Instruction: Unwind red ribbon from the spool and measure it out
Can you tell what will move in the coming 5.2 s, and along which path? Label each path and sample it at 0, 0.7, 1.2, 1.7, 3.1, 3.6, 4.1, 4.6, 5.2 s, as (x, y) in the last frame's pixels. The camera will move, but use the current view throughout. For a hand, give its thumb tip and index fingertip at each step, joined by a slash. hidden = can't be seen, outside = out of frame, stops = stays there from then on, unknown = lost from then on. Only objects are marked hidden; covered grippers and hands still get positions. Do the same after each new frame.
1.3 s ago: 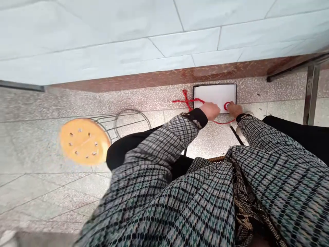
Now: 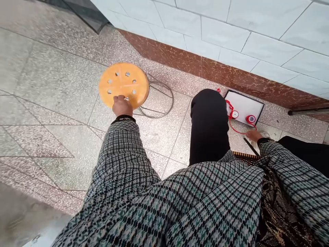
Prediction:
red ribbon spool with white end: (235, 115) (235, 115) (235, 115) (235, 115) (229, 118) (227, 119) (237, 109) (275, 69) (289, 65)
small thin pin: (126, 99) hidden hidden (250, 112) hidden hidden hidden (278, 79) (277, 77)

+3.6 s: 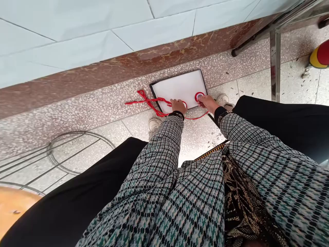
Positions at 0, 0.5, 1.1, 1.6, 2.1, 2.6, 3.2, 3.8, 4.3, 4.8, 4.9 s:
red ribbon spool with white end: (183, 105) (175, 101) (118, 75) (128, 60) (137, 68) (143, 72) (152, 75) (152, 72) (153, 75) (152, 72) (155, 72)
small thin pin: hidden hidden (165, 73) (165, 62) (167, 67) (167, 67) hidden hidden hidden hidden hidden
right hand: (198, 99)/(198, 101) (194, 81)/(194, 83) (176, 64)/(175, 73) (176, 64)/(164, 65) (176, 64)/(168, 71) (178, 70)/(171, 69) (173, 73)/(172, 75) (181, 69)/(174, 73) (177, 72)/(170, 81) (182, 70)/(161, 52) (181, 70)/(165, 57)

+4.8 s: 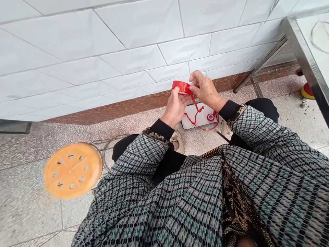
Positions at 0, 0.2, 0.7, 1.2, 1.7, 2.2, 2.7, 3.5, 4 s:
red ribbon spool with white end: (182, 88) (183, 89) (168, 114) (162, 126) (167, 125) (186, 118) (199, 125) hidden hidden
red ribbon spool with purple center: (210, 117) (210, 117) (210, 117) (210, 116) (210, 117) (210, 112) (209, 100) (186, 77) (195, 50)

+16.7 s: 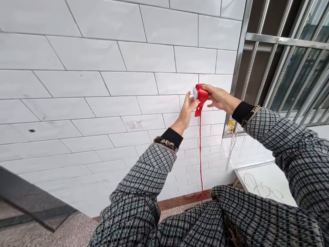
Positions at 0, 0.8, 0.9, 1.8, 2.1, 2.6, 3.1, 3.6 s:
red ribbon spool with purple center: (201, 93) (206, 110) (203, 111) (201, 125) (201, 120) (197, 119) (199, 131) (200, 131)
left hand: (199, 100)/(193, 91) (210, 117)/(210, 121) (201, 116)/(203, 121) (201, 133)/(200, 128) (188, 131)/(186, 131) (198, 126)/(199, 129) (201, 133)/(201, 135) (201, 134)/(199, 143)
right hand: (199, 85)/(199, 89) (203, 104)/(203, 109) (202, 105)/(201, 109) (197, 116)/(198, 118) (197, 114)/(198, 115) (194, 116)/(200, 124) (197, 125)/(198, 129) (200, 126)/(199, 128)

